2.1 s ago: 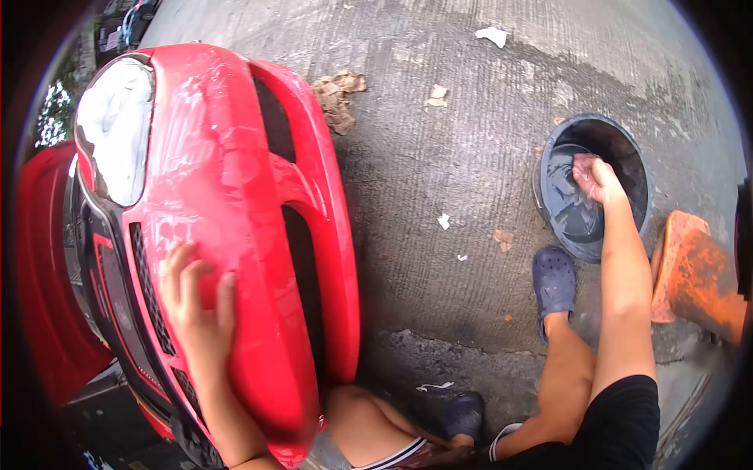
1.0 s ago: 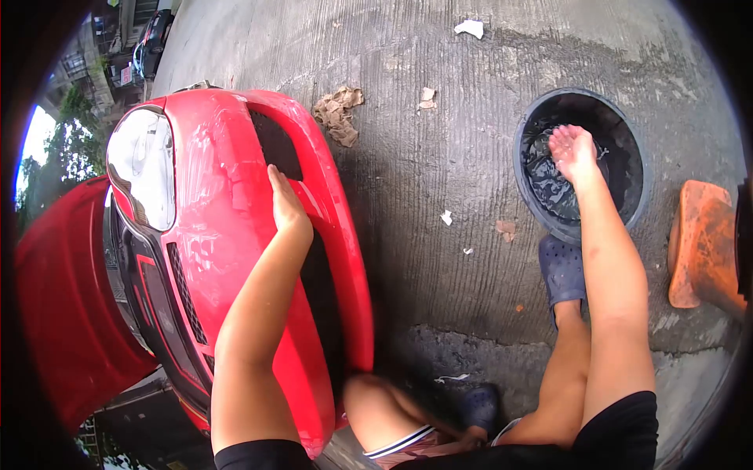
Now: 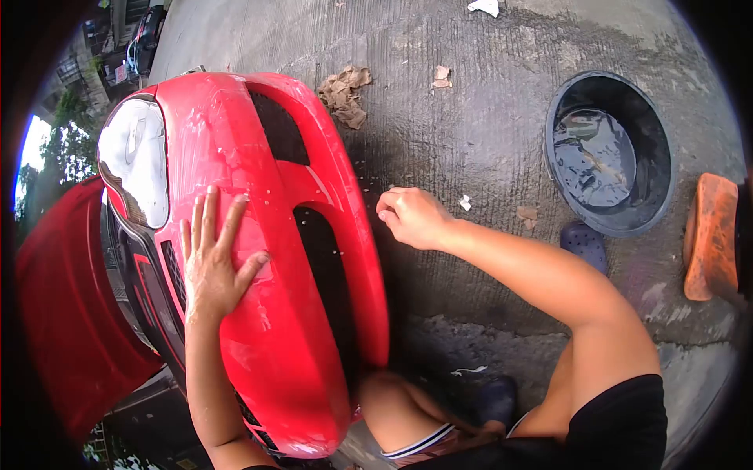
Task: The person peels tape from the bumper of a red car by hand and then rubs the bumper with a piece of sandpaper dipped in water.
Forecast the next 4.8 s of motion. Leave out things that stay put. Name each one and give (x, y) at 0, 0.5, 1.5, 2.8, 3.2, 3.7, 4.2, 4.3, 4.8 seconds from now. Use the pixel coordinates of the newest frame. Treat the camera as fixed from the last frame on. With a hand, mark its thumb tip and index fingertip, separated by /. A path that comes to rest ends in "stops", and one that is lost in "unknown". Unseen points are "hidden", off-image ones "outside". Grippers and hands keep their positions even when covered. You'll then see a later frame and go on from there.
long white tape strip: (320, 184) (320, 184) (320, 184) (320, 184) (321, 184) (336, 194) (368, 209) (381, 192) (436, 122)
left hand: (269, 251)/(239, 196) (257, 241)/(217, 188) (256, 231)/(215, 185) unknown
right hand: (383, 214)/(385, 212) (330, 185)/(317, 154) (311, 164)/(295, 143) (318, 167)/(307, 154) (329, 175)/(319, 167) (364, 207)/(353, 202) (390, 214)/(384, 211) (392, 204)/(386, 198) (354, 203)/(352, 192)

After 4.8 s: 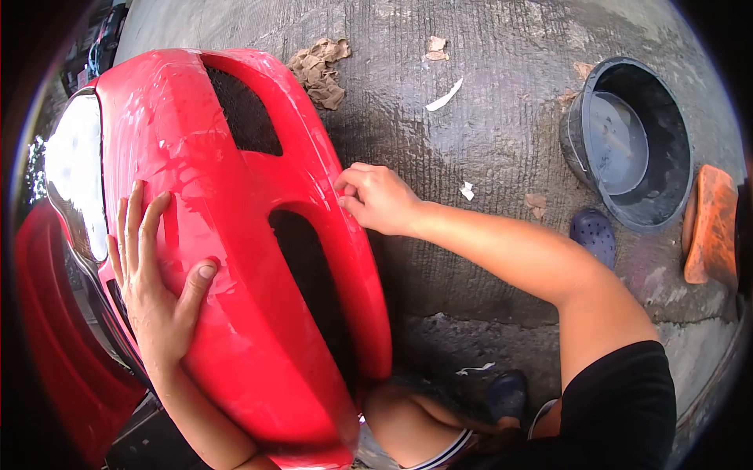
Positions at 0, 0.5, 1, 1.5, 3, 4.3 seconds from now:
right hand: (345, 200)/(341, 186) (317, 206)/(305, 168) (325, 213)/(303, 182) (322, 210)/(303, 176) (324, 204)/(308, 185) (326, 200)/(308, 188)

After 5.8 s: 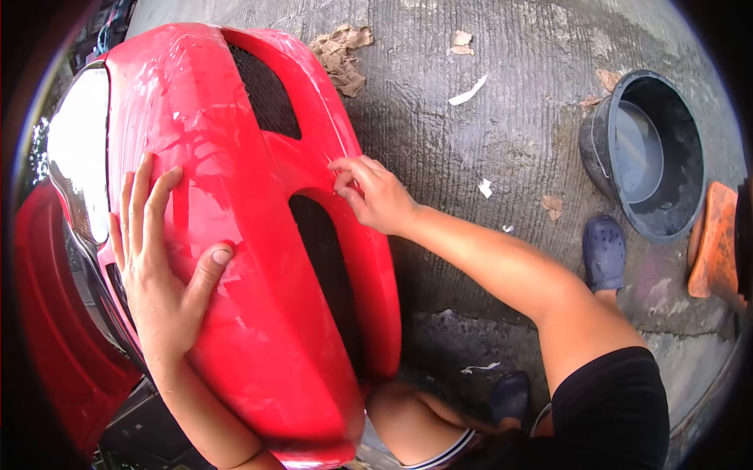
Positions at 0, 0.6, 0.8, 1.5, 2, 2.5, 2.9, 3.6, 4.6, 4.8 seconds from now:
right hand: (348, 194)/(333, 174) (348, 192)/(332, 174) (348, 194)/(332, 176) (350, 195)/(334, 176) (350, 195)/(334, 180) (346, 198)/(333, 180) (338, 205)/(346, 201) (361, 264)/(369, 253) (635, 114)/(625, 117) (639, 113)/(630, 112)

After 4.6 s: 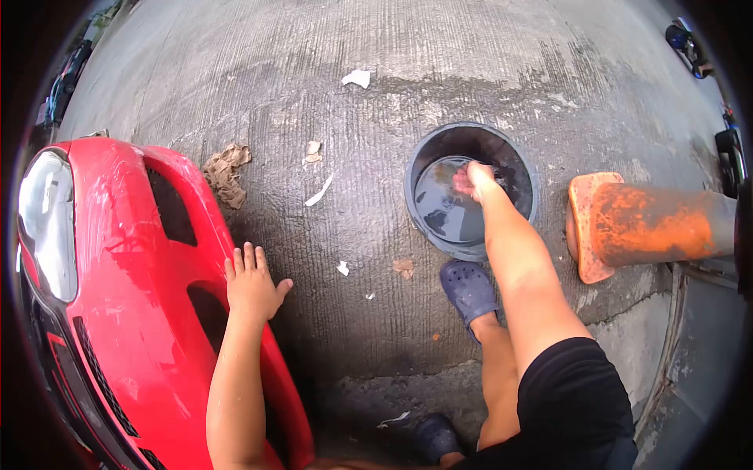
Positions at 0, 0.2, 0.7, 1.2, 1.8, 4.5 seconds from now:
left hand: (283, 283)/(249, 249) (264, 279)/(232, 243) (240, 255)/(206, 235) (284, 344)/(253, 325) (255, 279)/(244, 252) (155, 289)/(153, 282)
right hand: (465, 163)/(457, 169) (468, 160)/(459, 163) (204, 236)/(212, 239) (473, 166)/(464, 170) (243, 303)/(256, 306) (436, 185)/(422, 172)

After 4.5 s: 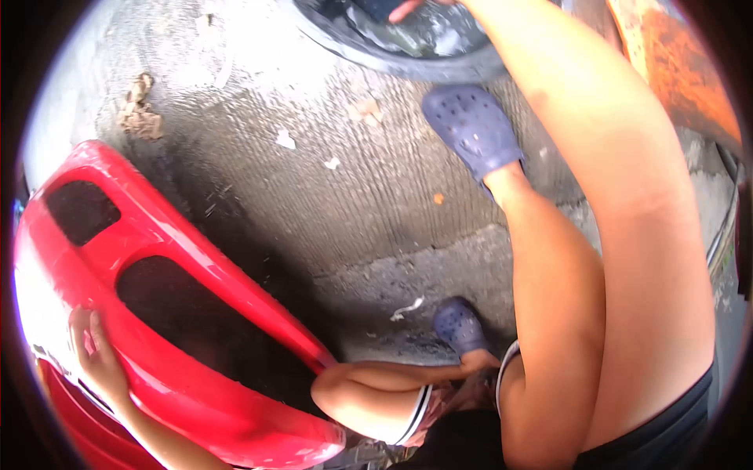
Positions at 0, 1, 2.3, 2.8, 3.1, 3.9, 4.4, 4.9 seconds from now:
dark piece of sandpaper: (379, 8) hidden hidden hidden hidden (339, 382) (368, 400) (380, 388)
left hand: (88, 318)/(86, 310) (72, 334)/(55, 320) (309, 325)/(294, 314) (343, 366)/(355, 357) (325, 399)/(323, 382) (337, 391)/(332, 379) (339, 350)/(322, 366) (223, 338)/(212, 315)
right hand: outside (380, 10)/(378, 6) (378, 1)/(375, 5) outside outside (351, 393)/(340, 379) (392, 410)/(378, 399) (405, 398)/(387, 387)

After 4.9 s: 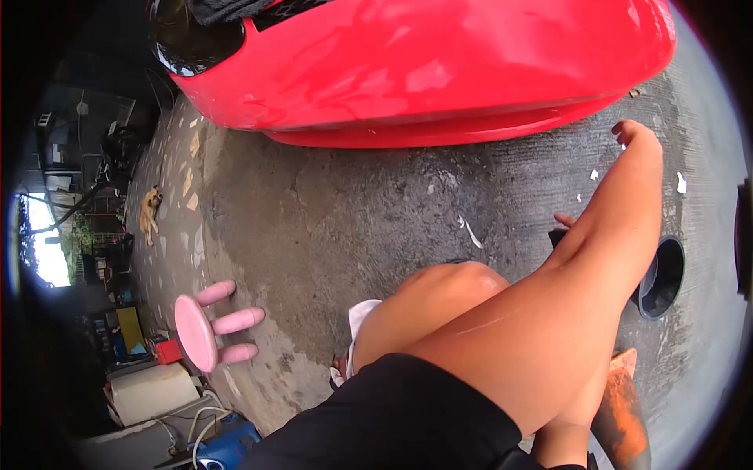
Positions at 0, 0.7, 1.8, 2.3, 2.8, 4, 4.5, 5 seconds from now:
dark piece of sandpaper: (558, 237) (583, 279) (547, 262) (543, 232) (554, 239) (543, 247) stops
left hand: (633, 162)/(634, 158) (591, 199)/(595, 188) (520, 221)/(505, 211) (526, 277)/(515, 251) (556, 299)/(555, 270) (655, 338)/(613, 299) (605, 318)/(606, 286) (575, 322)/(579, 288)
right hand: (570, 264)/(556, 243) (572, 280)/(577, 279) (546, 247)/(549, 244) (551, 252)/(539, 233) (555, 262)/(551, 242) (541, 262)/(542, 248) (546, 272)/(539, 253) (543, 276)/(537, 258)

